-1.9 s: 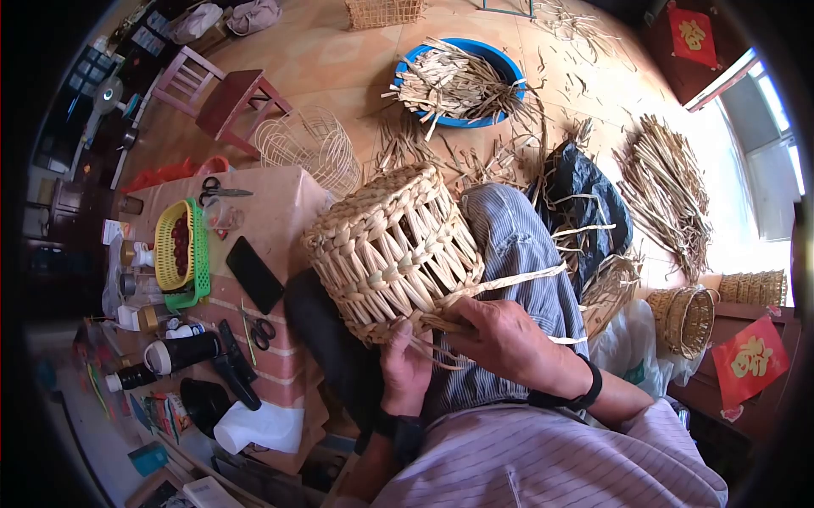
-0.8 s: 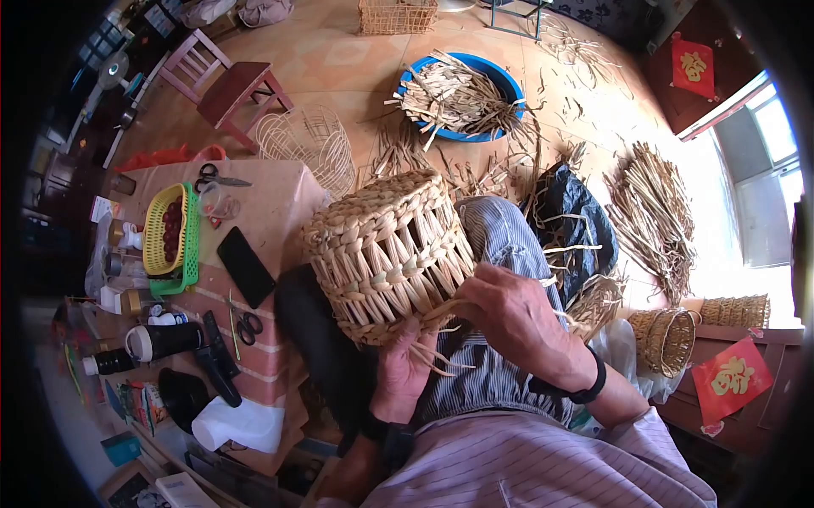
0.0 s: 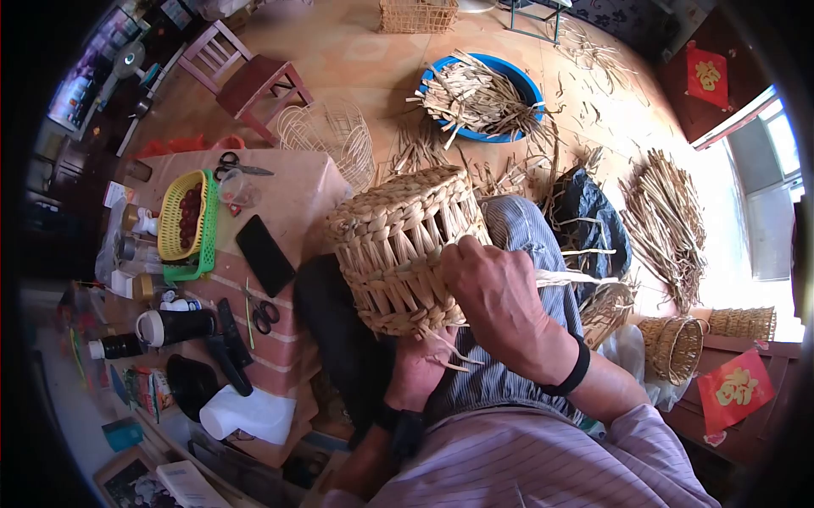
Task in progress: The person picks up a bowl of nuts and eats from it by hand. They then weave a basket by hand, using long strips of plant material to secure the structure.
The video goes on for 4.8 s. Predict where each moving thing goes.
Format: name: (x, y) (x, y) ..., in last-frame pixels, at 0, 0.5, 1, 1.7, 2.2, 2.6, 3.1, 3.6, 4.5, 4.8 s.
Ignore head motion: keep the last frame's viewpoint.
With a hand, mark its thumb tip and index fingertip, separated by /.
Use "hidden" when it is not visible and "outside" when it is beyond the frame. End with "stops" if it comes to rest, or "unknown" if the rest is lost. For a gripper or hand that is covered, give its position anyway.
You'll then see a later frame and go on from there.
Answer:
long straw weaving strips: (553, 278) (556, 292) (558, 281) (557, 294) (561, 297) (566, 299) (551, 295) (528, 288) (564, 291) (568, 291)
left hand: (441, 340)/(428, 289) (427, 354)/(422, 294) (446, 305)/(436, 277) (409, 296)/(433, 276) (418, 296)/(433, 276) (426, 305)/(419, 284) (421, 293)/(411, 271) (423, 317)/(417, 291) (418, 321)/(412, 298) (437, 336)/(431, 306)
right hand: (462, 287)/(458, 269) (473, 311)/(467, 297) (466, 286)/(466, 272) (467, 302)/(469, 295) (465, 298)/(470, 297) (470, 303)/(474, 299) (475, 309)/(473, 295) (517, 290)/(485, 287) (479, 293)/(473, 279) (476, 294)/(473, 280)

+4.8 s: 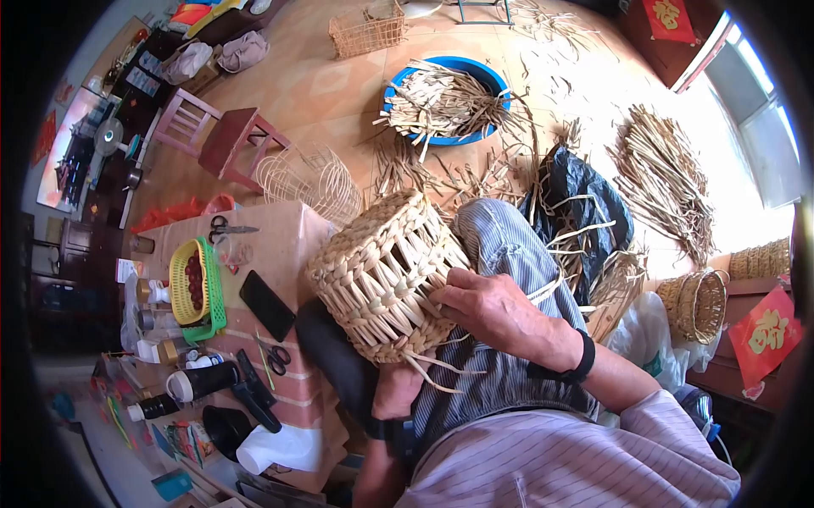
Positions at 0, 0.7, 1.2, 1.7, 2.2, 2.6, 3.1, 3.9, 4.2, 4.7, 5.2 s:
long straw weaving strips: (542, 292) (545, 288) (454, 321) (441, 328) (417, 343) (412, 344) (411, 349) (415, 353) (429, 348) (485, 307) (501, 291)
left hand: (432, 354)/(420, 326) (420, 332)/(418, 299) (419, 329)/(406, 295) (427, 337)/(418, 308) (398, 340)/(386, 305) (392, 332)/(394, 301) (402, 336)/(405, 314) (420, 333)/(415, 309) (411, 330)/(396, 300) (397, 330)/(384, 301) (385, 338)/(386, 301)
right hand: (447, 313)/(442, 301) (448, 315)/(435, 291) (448, 314)/(452, 295) (452, 324)/(462, 312) (427, 339)/(427, 328) (425, 328)/(416, 316) (431, 343)/(409, 325) (436, 348)/(418, 340) (452, 383)/(437, 379) (556, 280)/(562, 271) (597, 228)/(611, 231)

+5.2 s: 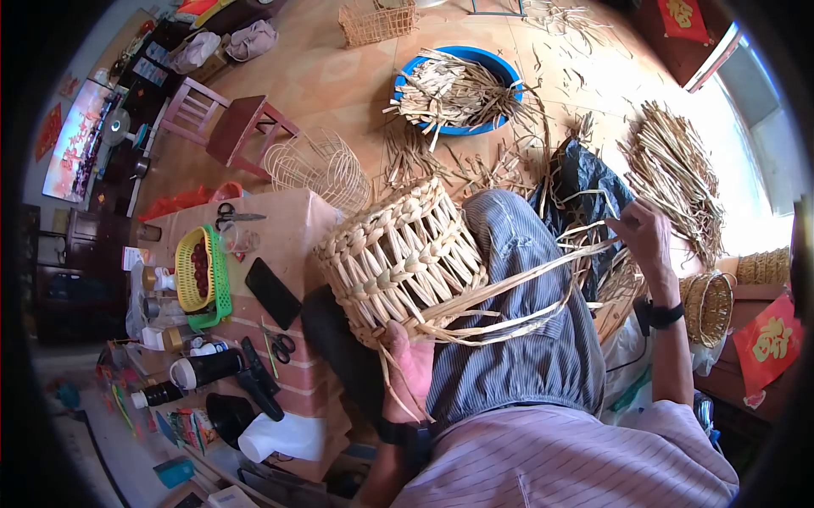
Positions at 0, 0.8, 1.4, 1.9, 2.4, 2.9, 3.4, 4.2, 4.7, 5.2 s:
woven straw basket: (402, 262) (393, 266) (388, 270) (393, 268) stops
long straw weaving strips: (509, 284) (536, 266) (513, 267) (518, 266) (516, 275) (518, 278) (521, 275) (461, 298) (536, 264) (536, 267)
left hand: (388, 328)/(391, 291) (401, 319)/(397, 289) (405, 334)/(400, 293) (437, 317)/(429, 292) (418, 311)/(429, 291) (429, 316)/(428, 295) (426, 320)/(421, 300) (378, 314)/(389, 293) (436, 319)/(422, 291) (432, 320)/(423, 300)
right hand: (608, 224)/(621, 227) (444, 311)/(461, 300) (431, 316)/(418, 297) (421, 297)/(413, 281) (418, 305)/(425, 303) (421, 307)/(428, 304) (420, 303)/(425, 297) (468, 286)/(465, 275) (442, 300)/(432, 281) (446, 308)/(438, 285)

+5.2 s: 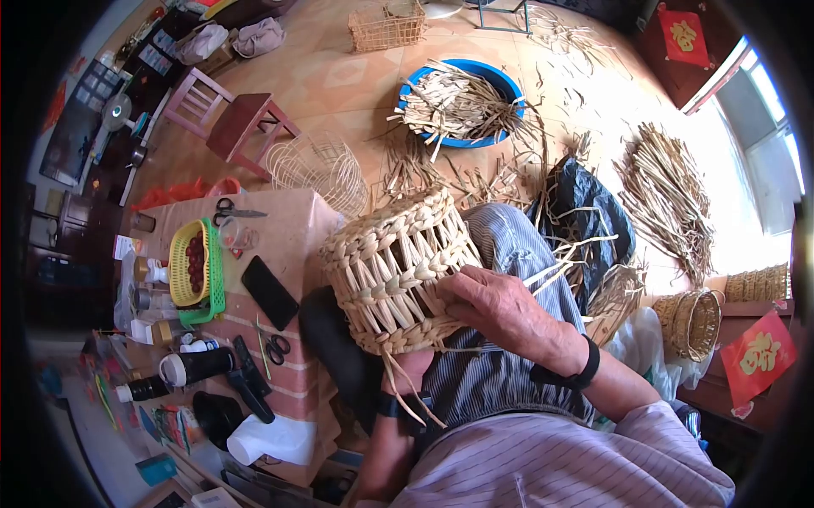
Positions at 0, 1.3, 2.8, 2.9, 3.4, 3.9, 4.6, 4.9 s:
long straw weaving strips: (542, 277) (475, 301) (458, 334) (483, 330) (509, 311) (526, 304) (498, 323) (471, 329)
left hand: (429, 327)/(421, 307) (413, 326)/(404, 298) (411, 322)/(416, 297) (413, 324)/(420, 296) (422, 346)/(424, 319) (410, 348)/(412, 330) (430, 350)/(407, 318) (428, 346)/(406, 317)
right hand: (454, 314)/(448, 290) (493, 284)/(490, 266) (493, 362)/(493, 349) (525, 350)/(524, 335) (550, 275)/(556, 268) (575, 251)/(574, 242) (538, 271)/(542, 266) (479, 337)/(491, 316)

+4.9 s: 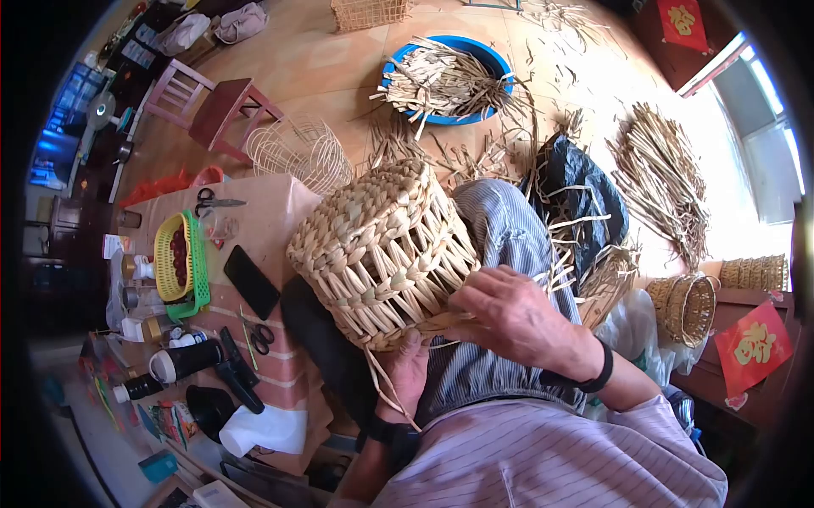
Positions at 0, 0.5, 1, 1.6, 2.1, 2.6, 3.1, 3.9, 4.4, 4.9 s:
woven straw basket: (384, 254) (383, 253) (383, 254) (382, 258) (377, 261) (373, 261) (367, 268) (377, 259) stops
long straw weaving strips: (452, 319) (445, 326) (466, 311) (488, 283) (521, 283) (537, 279) (526, 308) (526, 306) (537, 316) (532, 320)
left hand: (410, 334)/(387, 303) (405, 331)/(381, 299) (408, 336)/(382, 300) (408, 331)/(387, 294) (409, 331)/(388, 290) (419, 320)/(412, 292) (417, 330)/(415, 297) (434, 310)/(423, 285) (417, 308)/(421, 285) (408, 312)/(413, 289)
right hand: (460, 327)/(472, 304) (472, 327)/(465, 315) (487, 297)/(493, 283) (454, 341)/(464, 319) (453, 326)/(467, 317) (433, 312)/(427, 302) (421, 309)/(415, 295) (427, 310)/(420, 302) (437, 331)/(422, 319) (436, 334)/(423, 321)

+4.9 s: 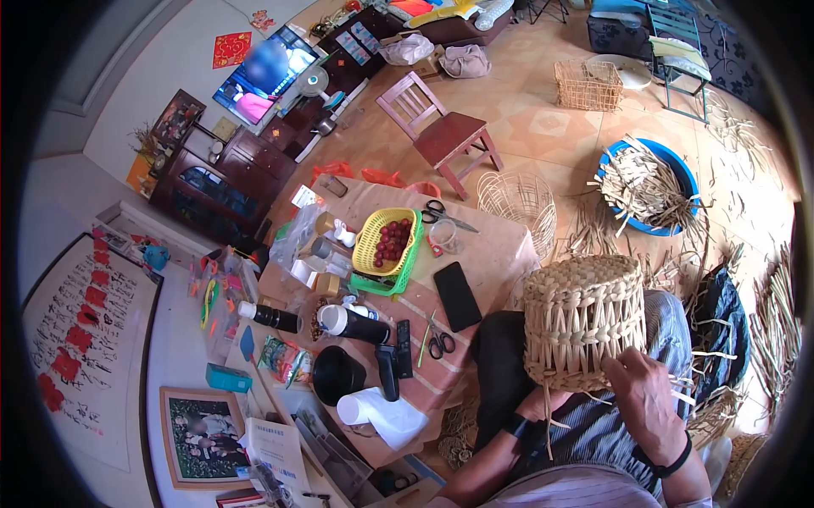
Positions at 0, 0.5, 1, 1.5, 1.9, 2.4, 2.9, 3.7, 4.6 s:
long straw weaving strips: (679, 391) (676, 391) (676, 388) (676, 388) (680, 380) (673, 378) (673, 380) hidden (681, 370)
left hand: (576, 375)/(587, 358) (570, 378)/(580, 358) (579, 382)/(580, 359) (577, 378)/(583, 357) (559, 359)/(567, 344) (578, 380)/(589, 366) (571, 377)/(589, 363) (566, 375)/(573, 359) (578, 391)/(583, 370)
right hand: (619, 385)/(615, 372) (611, 379)/(610, 369) (612, 373)/(616, 367) (612, 373)/(613, 365) (617, 376)/(618, 370) (613, 372)/(614, 365) (615, 377)/(615, 366) (629, 374)/(636, 373) (621, 373)/(627, 358)

